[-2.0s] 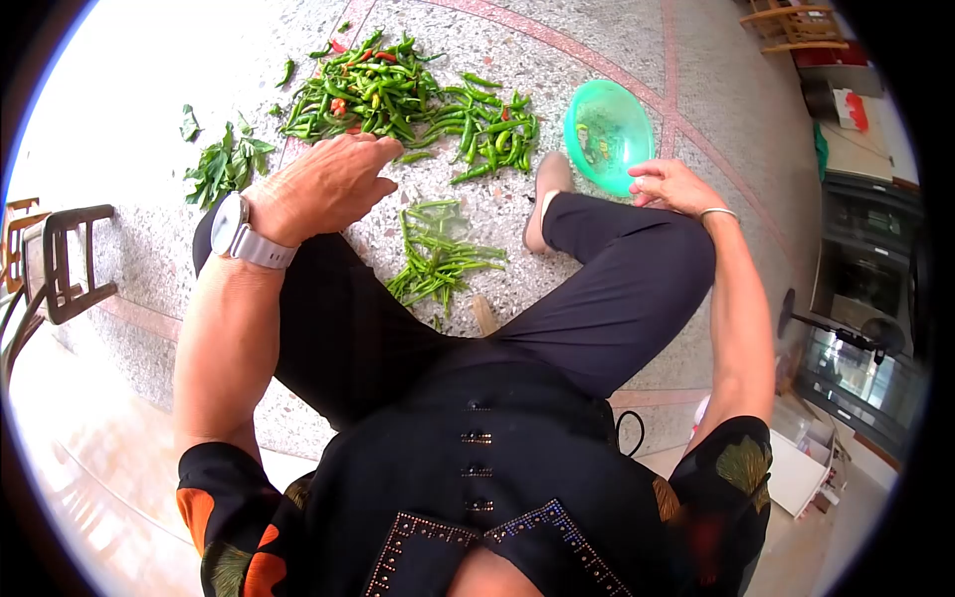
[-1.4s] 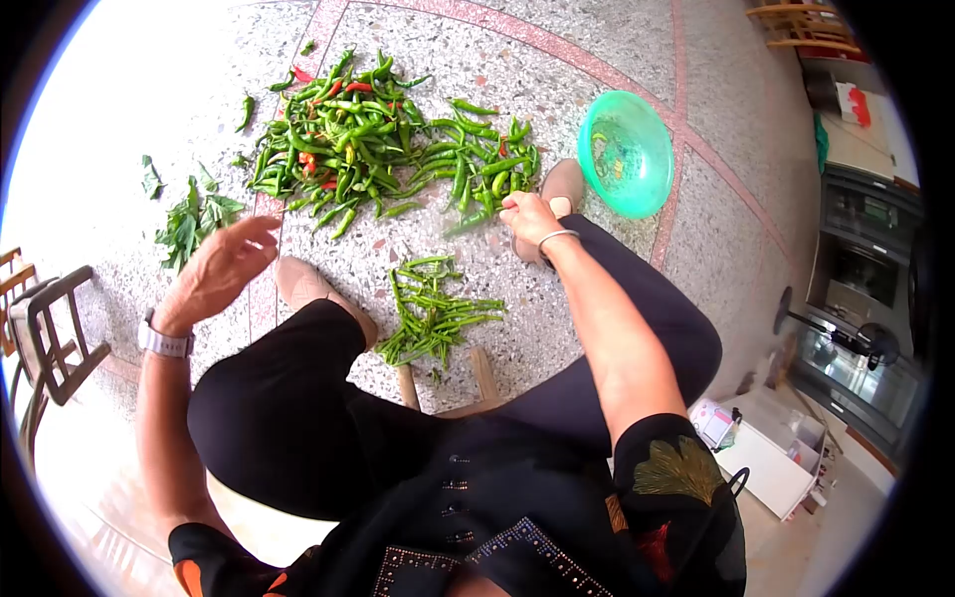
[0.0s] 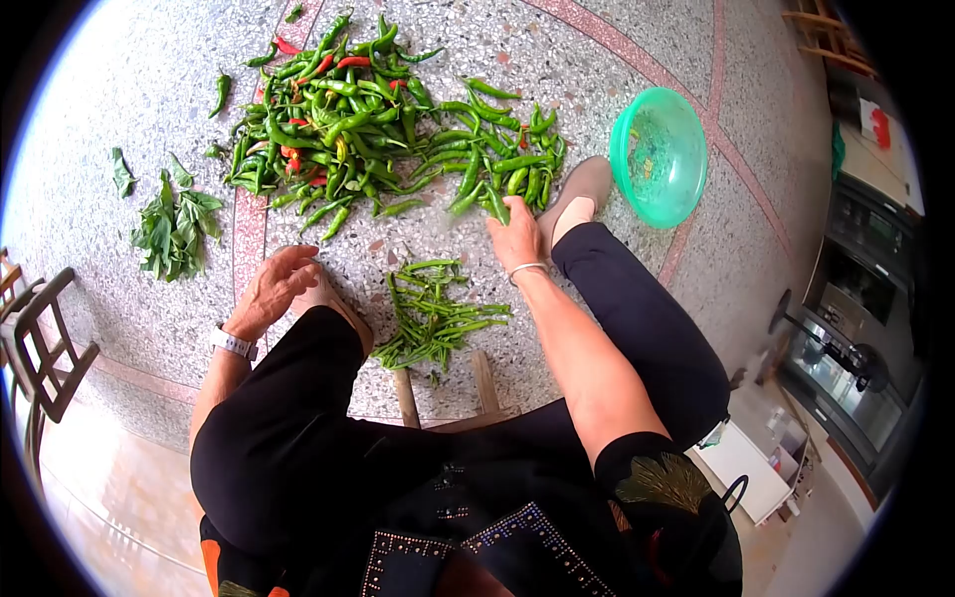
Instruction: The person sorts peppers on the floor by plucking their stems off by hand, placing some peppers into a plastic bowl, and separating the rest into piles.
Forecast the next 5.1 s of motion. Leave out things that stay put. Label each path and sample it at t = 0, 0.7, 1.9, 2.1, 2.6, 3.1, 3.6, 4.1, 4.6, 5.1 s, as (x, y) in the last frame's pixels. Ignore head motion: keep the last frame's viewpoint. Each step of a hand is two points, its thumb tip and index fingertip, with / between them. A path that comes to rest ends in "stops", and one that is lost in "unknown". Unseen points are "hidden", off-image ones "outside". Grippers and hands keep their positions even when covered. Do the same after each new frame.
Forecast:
long green pepper: (497, 204) (469, 176) (646, 137) stops
handful of green peppers: hidden hidden hidden hidden hidden (489, 161) (458, 179) (509, 184) (485, 182) (470, 197)
left hand: (313, 268)/(317, 254) (319, 259)/(322, 246) (320, 258)/(323, 245) (327, 262)/(328, 246) (390, 189)/(388, 189) (402, 236)/(384, 222) (420, 235)/(395, 222) (429, 238)/(400, 221) (409, 219)/(398, 206) (443, 205)/(446, 203)
right hand: (491, 220)/(503, 205) (449, 207)/(471, 196) (525, 158)/(546, 144) (437, 199)/(455, 157) (506, 175)/(498, 167) (489, 191)/(499, 176) (446, 207)/(459, 199) (493, 209)/(500, 202) (470, 200)/(487, 198) (460, 215)/(456, 201)

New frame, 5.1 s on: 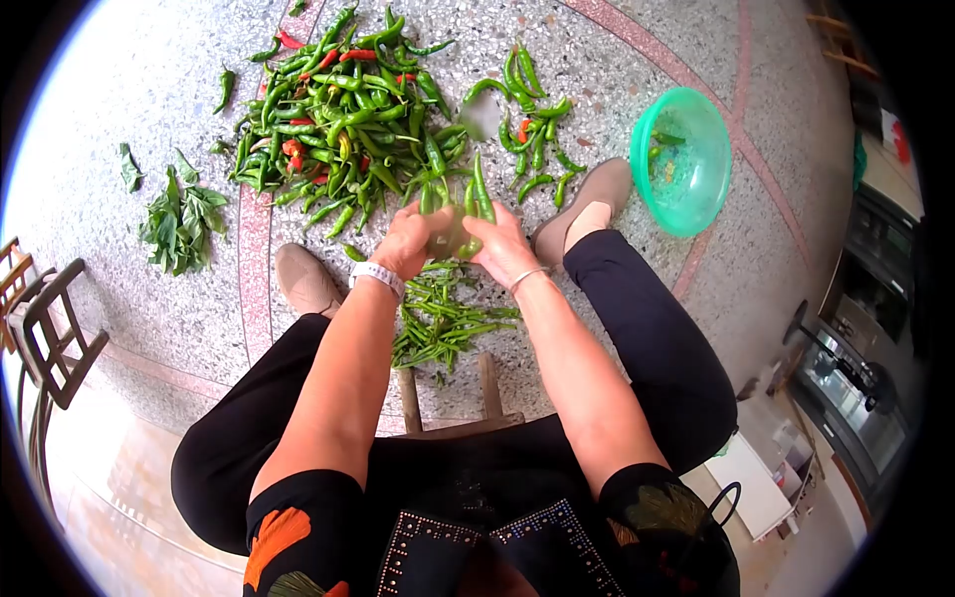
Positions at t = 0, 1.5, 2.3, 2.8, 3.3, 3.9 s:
handful of green peppers: (479, 197) (700, 192) (678, 151) (678, 151) hidden hidden
handful of green peppers: hidden hidden hidden hidden (526, 212) (502, 217)
left hand: (450, 206)/(453, 203) (433, 239)/(430, 231) (469, 244)/(467, 228) (433, 201)/(437, 185) (474, 195)/(465, 190) (499, 218)/(503, 205)
right hand: (467, 217)/(464, 202) (719, 187)/(713, 186) (512, 216)/(521, 210) (519, 181)/(561, 162) (525, 199)/(529, 189) (485, 241)/(486, 225)

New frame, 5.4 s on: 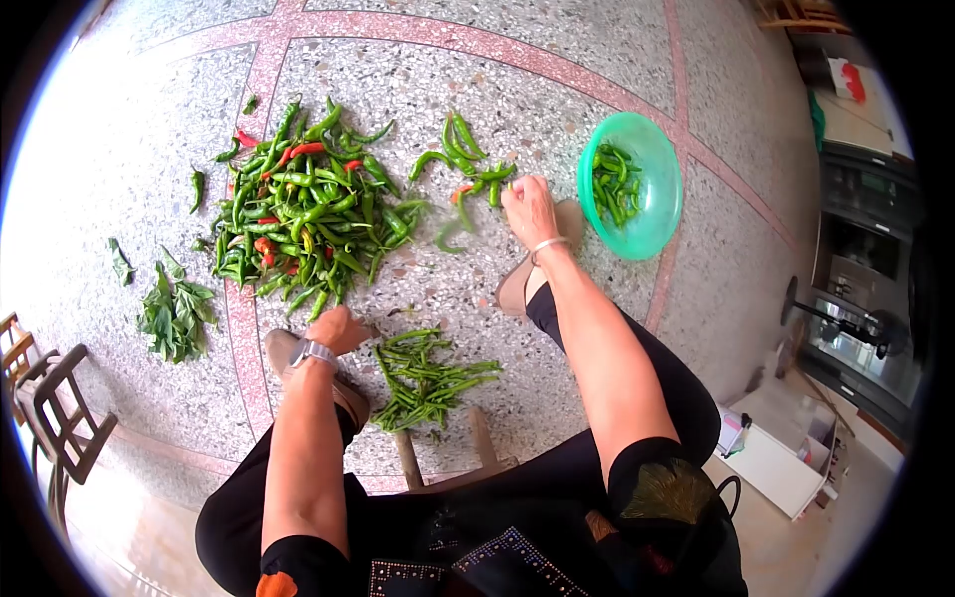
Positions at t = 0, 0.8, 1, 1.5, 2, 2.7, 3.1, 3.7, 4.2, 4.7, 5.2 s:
handful of green peppers: (494, 179) (470, 232) (429, 255) (521, 219) (598, 163) (608, 180) hidden hidden hidden hidden hidden
handful of green peppers: (454, 148) (454, 148) (454, 148) (454, 148) (454, 148) (455, 191) (569, 179) (610, 182) hidden hidden hidden
handful of green peppers: hidden hidden hidden hidden hidden hidden (417, 248) (417, 248) (419, 247) (421, 251) (418, 271)
left hand: (365, 333)/(350, 328) (391, 285)/(377, 260) (413, 285)/(406, 267) (419, 297)/(428, 278) (409, 296)/(414, 281) (403, 287)/(410, 276) (396, 292)/(403, 283) (397, 278)/(397, 271) (407, 280)/(403, 261) (407, 259)/(414, 266) (431, 295)/(432, 292)
right hand: (505, 194)/(514, 190) (457, 248)/(461, 239) (420, 264)/(437, 250) (513, 231)/(511, 218) (589, 185)/(599, 155) (456, 204)/(460, 188) (567, 180)/(573, 171) (445, 238)/(464, 241) (427, 259)/(438, 241) (434, 264)/(437, 247) (422, 284)/(430, 272)

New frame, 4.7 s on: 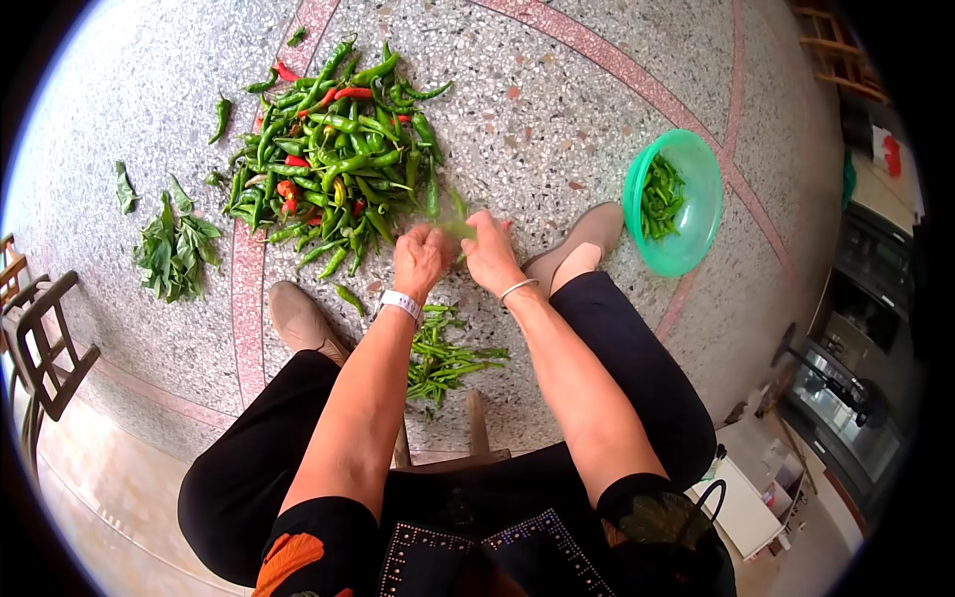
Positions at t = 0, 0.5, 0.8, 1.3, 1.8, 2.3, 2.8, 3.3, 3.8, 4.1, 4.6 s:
small red pepper: (503, 204) (503, 204) (503, 204) (503, 204) (509, 221) (662, 219) stops
slim light green pepper: hidden (470, 209) (470, 209) (470, 209) (467, 192) (486, 239) (496, 319) (502, 348) (504, 353) stops
handful of green peppers: (455, 224) (450, 244) (517, 222) (662, 194) hidden hidden hidden hidden hidden hidden hidden
left hand: (440, 229)/(444, 237) (459, 272)/(459, 269) (464, 276)/(468, 259) (461, 232)/(460, 213) (460, 207)/(456, 212) (482, 254)/(484, 253) (490, 323)/(491, 320) (495, 344)/(495, 344) (499, 353)/(500, 341) (494, 354)/(499, 347) unknown
right hand: (467, 240)/(473, 222) (452, 258)/(461, 247) (521, 233)/(522, 226) (614, 222)/(618, 223) (506, 231)/(504, 235) (636, 237)/(633, 227) (502, 293)/(495, 295) (511, 330)/(506, 325) (511, 331)/(509, 332) stops

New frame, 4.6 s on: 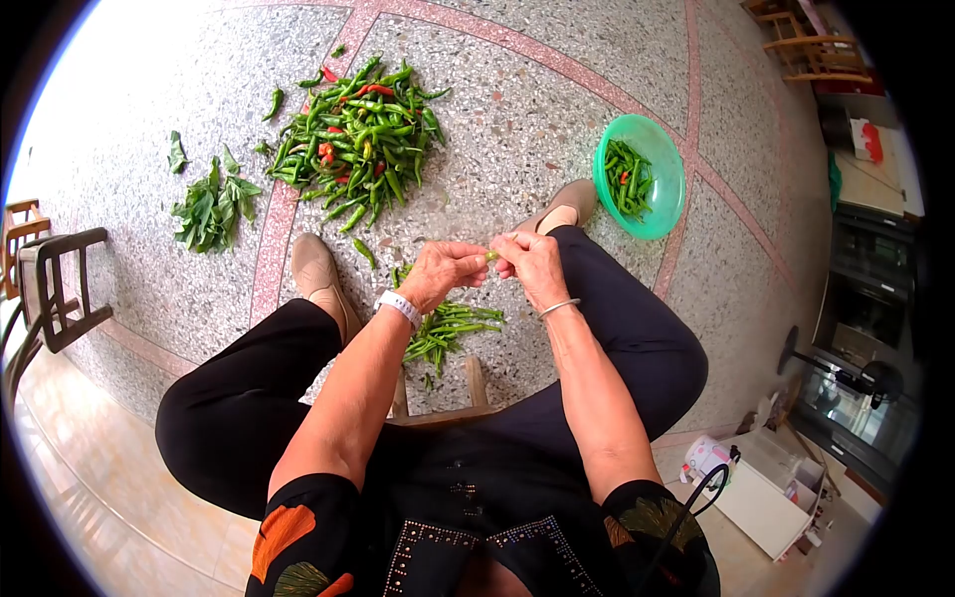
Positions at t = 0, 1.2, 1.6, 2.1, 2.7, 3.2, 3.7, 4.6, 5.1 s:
slim light green pepper: (491, 257) (482, 259) (483, 263) (471, 271) (477, 260) (477, 264) hidden hidden (255, 276)
right hand: (496, 240)/(493, 246) (493, 245)/(488, 247) (487, 255)/(487, 250) (479, 262)/(478, 260) (499, 239)/(478, 253) (487, 251)/(481, 251) (494, 248)/(494, 250) (448, 268)/(443, 266) (397, 247)/(401, 246)

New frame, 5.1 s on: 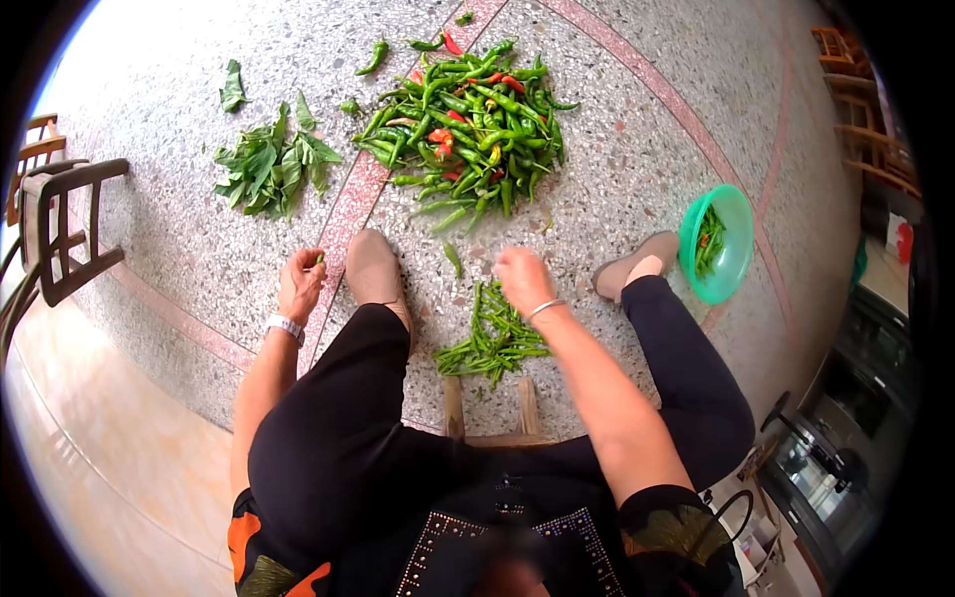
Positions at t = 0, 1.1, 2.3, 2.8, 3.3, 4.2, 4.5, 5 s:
curved green pepper: hidden hidden (552, 231) (551, 221) (685, 226) hidden hidden hidden
plump green pepper: hidden hidden (645, 233) (645, 233) (645, 233) (645, 233) (621, 234) (612, 228)
left hand: (321, 262)/(323, 256) (363, 239)/(370, 231) (405, 291)/(409, 282) (404, 290)/(410, 281) (402, 290)/(407, 281) (483, 272)/(499, 266) (499, 269)/(520, 247) (503, 265)/(525, 253)
right hand: (499, 268)/(501, 266) (504, 210)/(507, 180) (548, 250)/(555, 255) (562, 232)/(569, 219) (683, 236)/(694, 235) (587, 236)/(592, 228) (549, 246)/(561, 234) (534, 244)/(550, 238)

